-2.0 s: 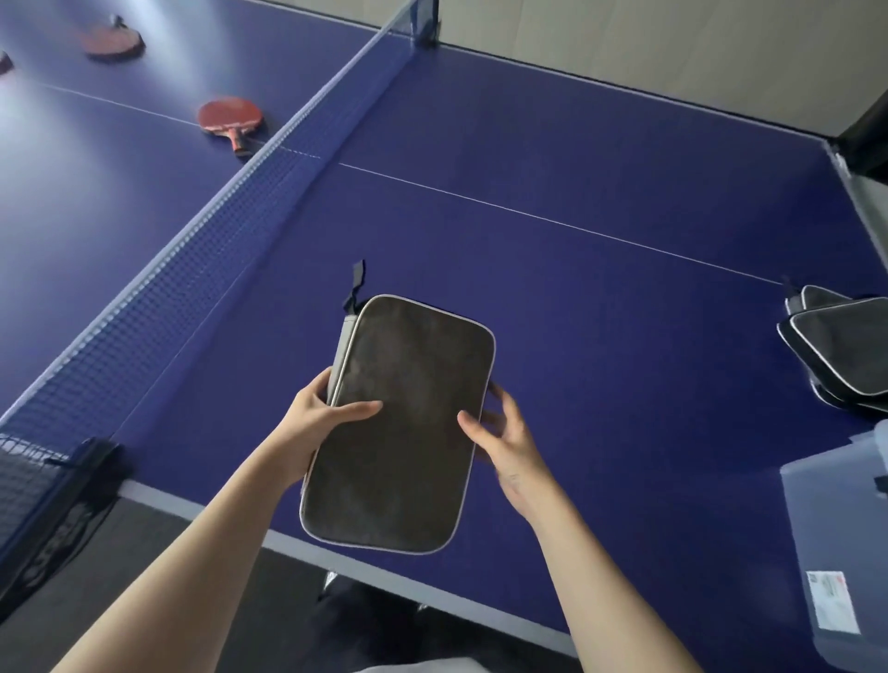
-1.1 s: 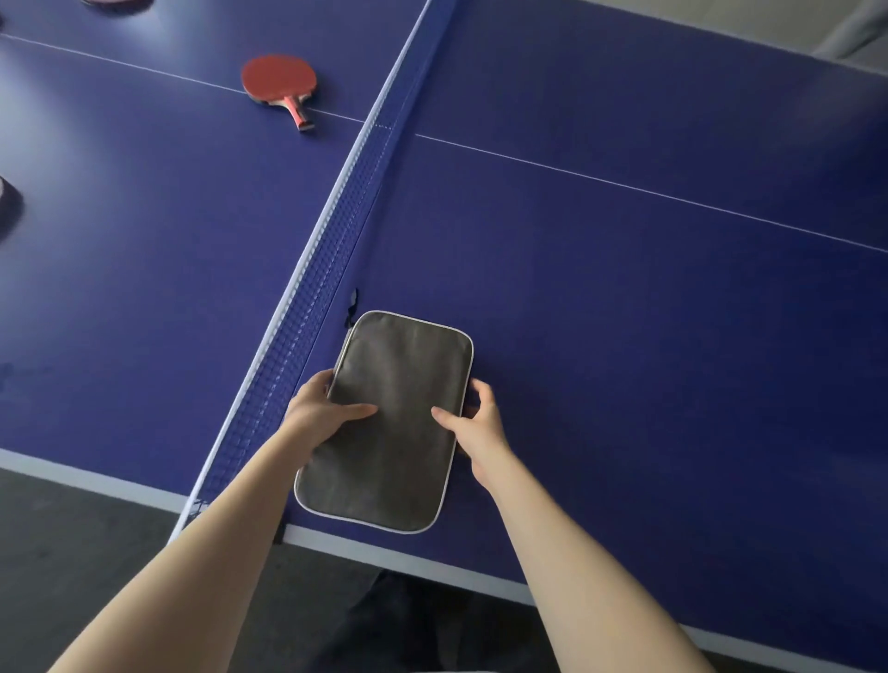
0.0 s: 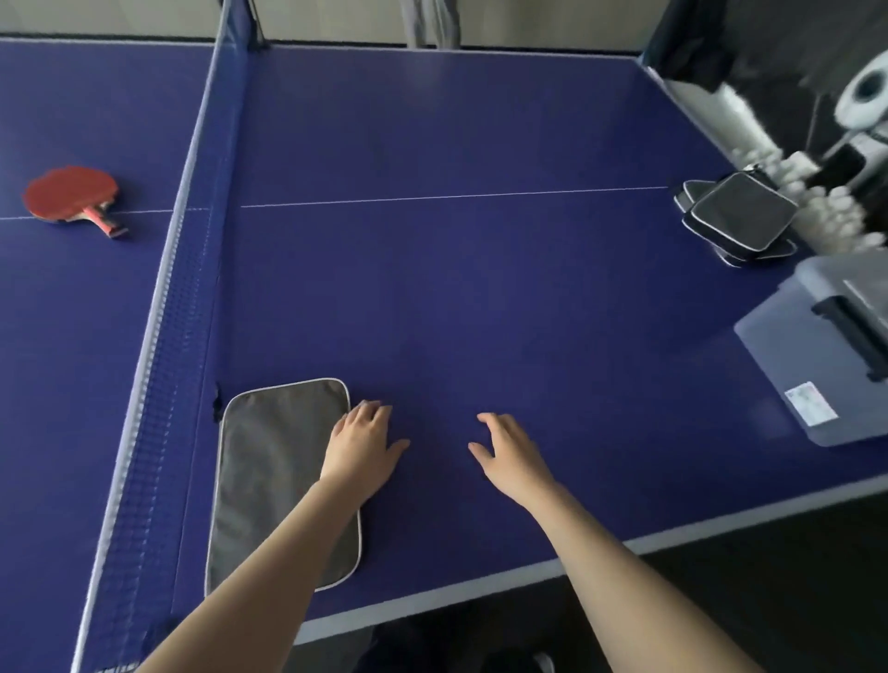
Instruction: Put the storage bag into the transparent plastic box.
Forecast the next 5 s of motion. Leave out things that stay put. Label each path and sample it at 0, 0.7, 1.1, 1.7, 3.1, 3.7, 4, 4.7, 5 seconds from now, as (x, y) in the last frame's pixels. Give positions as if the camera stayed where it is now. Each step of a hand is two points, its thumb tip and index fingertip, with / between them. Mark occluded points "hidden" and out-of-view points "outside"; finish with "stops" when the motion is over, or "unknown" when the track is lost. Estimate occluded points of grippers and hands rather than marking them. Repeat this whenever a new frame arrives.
transparent plastic box lid: (855, 289) (855, 289) (855, 289) (855, 289) (855, 289) (855, 289) outside outside outside
left hand: (408, 433)/(388, 398) (822, 488)/(780, 452) outside/(872, 384) (882, 322)/(814, 312) (882, 326)/(851, 317) (870, 327)/(821, 320) (880, 347)/(854, 340) outside/(882, 287) outside
right hand: (472, 439)/(482, 412) (873, 557)/(882, 529) outside outside outside outside outside outside outside

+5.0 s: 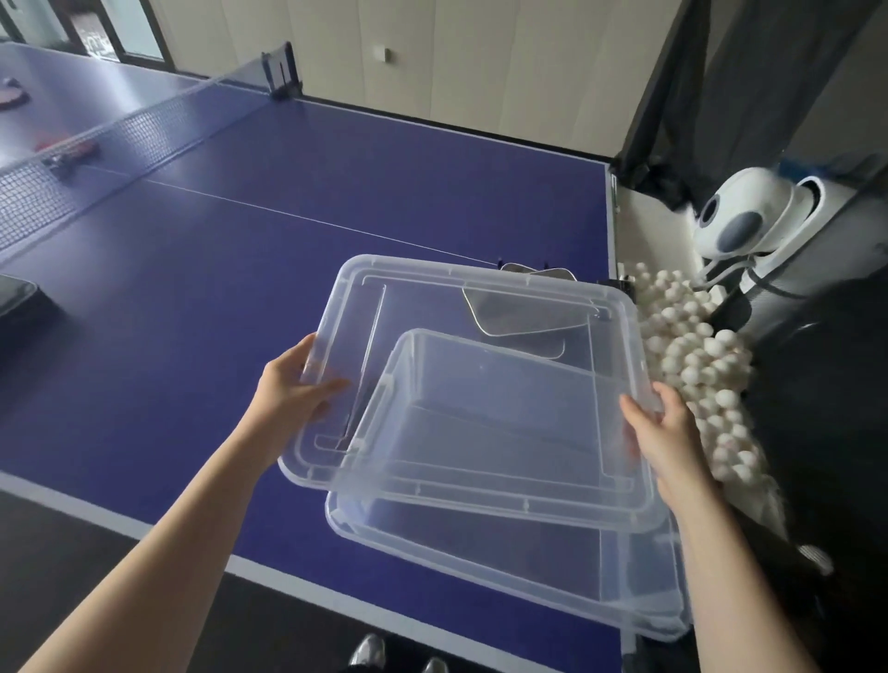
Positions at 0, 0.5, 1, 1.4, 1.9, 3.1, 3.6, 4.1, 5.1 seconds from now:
transparent plastic box lid: (480, 380) (405, 315) (295, 258) (317, 277) (327, 288) (318, 290) stops
left hand: (349, 382)/(347, 341) (261, 315)/(266, 300) (192, 262)/(194, 242) (226, 273)/(230, 278) (247, 287)/(246, 290) (197, 349)/(196, 321) (47, 422)/(39, 393) outside outside
right hand: (622, 397)/(640, 383) (532, 330)/(549, 323) (389, 289)/(416, 284) (406, 317)/(417, 311) (404, 326)/(413, 318) (288, 360)/(314, 338) (174, 408)/(203, 376) (26, 410)/(65, 373) outside/(22, 332)

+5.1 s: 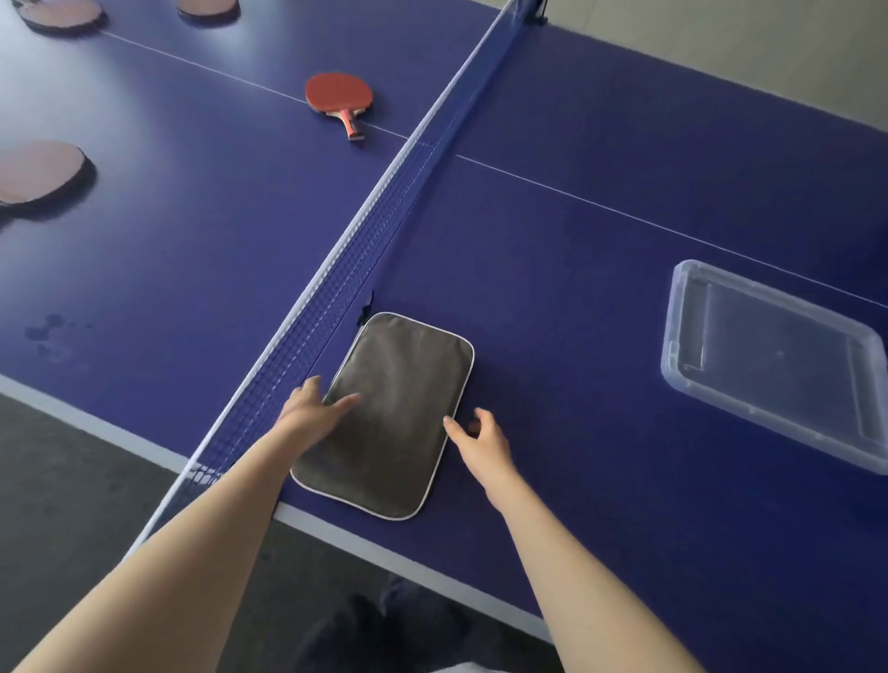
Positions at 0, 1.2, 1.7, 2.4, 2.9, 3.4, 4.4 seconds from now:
gray racket bag with white piping: (387, 415) (473, 438) (697, 609) outside outside outside outside
left hand: (359, 395)/(320, 380) (439, 418)/(436, 387) (665, 567)/(654, 516) outside outside outside outside
right hand: (444, 416)/(472, 408) (515, 460)/(560, 446) (766, 667)/(785, 645) outside outside outside outside

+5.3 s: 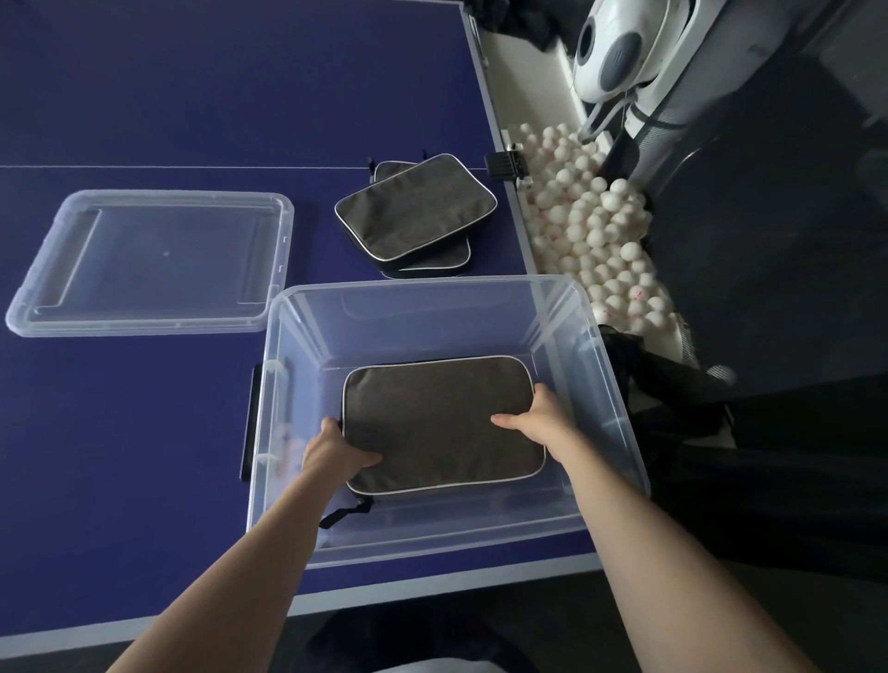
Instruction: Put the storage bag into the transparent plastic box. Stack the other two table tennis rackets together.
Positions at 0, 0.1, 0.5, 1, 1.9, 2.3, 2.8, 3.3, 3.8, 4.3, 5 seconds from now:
left hand: (378, 456)/(338, 435) (379, 454)/(339, 435) (387, 430)/(352, 387) (367, 384)/(341, 338) outside outside outside outside unknown
right hand: (491, 419)/(531, 394) (493, 422)/(529, 393) (498, 411)/(528, 364) (456, 372)/(470, 326) (61, 493)/(68, 428) outside outside outside outside outside outside

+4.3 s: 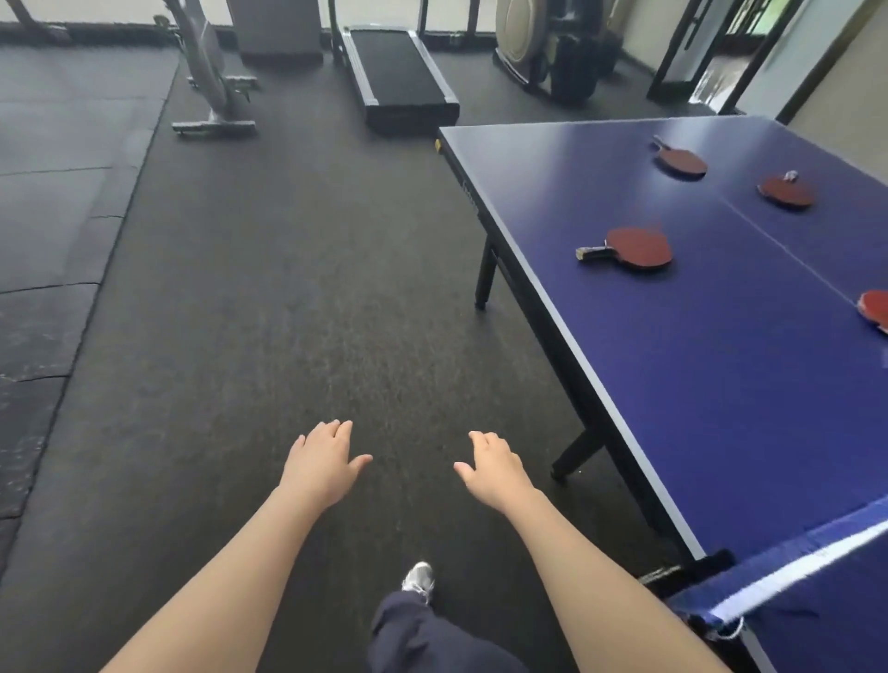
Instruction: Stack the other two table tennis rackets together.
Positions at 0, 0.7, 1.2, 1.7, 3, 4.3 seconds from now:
bright red racket with red handle: (875, 309) (875, 309) (875, 309) (875, 309) (869, 312) (705, 283)
dark red racket with black handle: (634, 248) (634, 248) (634, 248) (634, 248) (634, 248) (642, 268)
left hand: (372, 444)/(349, 409) (584, 300)/(586, 277) (679, 302)/(687, 285) (733, 321)/(734, 298) (733, 321)/(729, 302) (619, 283)/(615, 277)
right hand: (461, 454)/(477, 426) (626, 346)/(651, 348) (721, 363)/(750, 374) (812, 371)/(843, 382) (837, 338)/(846, 347) (644, 304)/(650, 304)

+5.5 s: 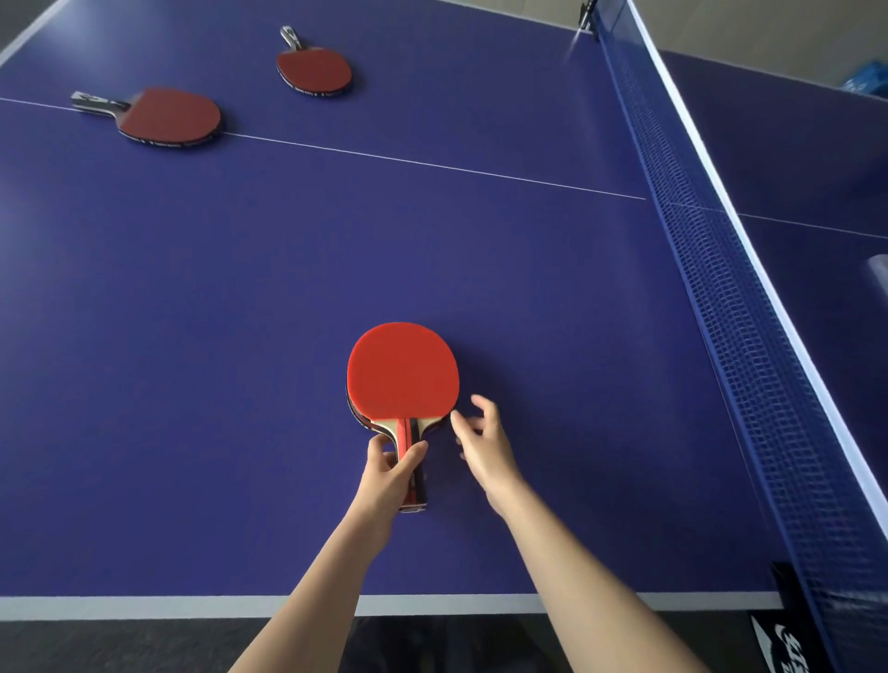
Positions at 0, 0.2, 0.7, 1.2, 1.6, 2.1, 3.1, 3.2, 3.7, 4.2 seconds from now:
bright red racket with red handle: (404, 384) (426, 388) (586, 397) outside hidden outside outside outside outside outside
dark red racket with black handle: (397, 393) (415, 394) (536, 383) outside outside outside outside outside outside (854, 442)
left hand: (425, 442)/(407, 438) (434, 452)/(419, 439) (549, 464)/(533, 435) outside outside outside outside outside outside outside
right hand: (452, 413)/(468, 398) (454, 403)/(468, 395) (588, 418)/(615, 408) outside outside outside outside outside outside outside

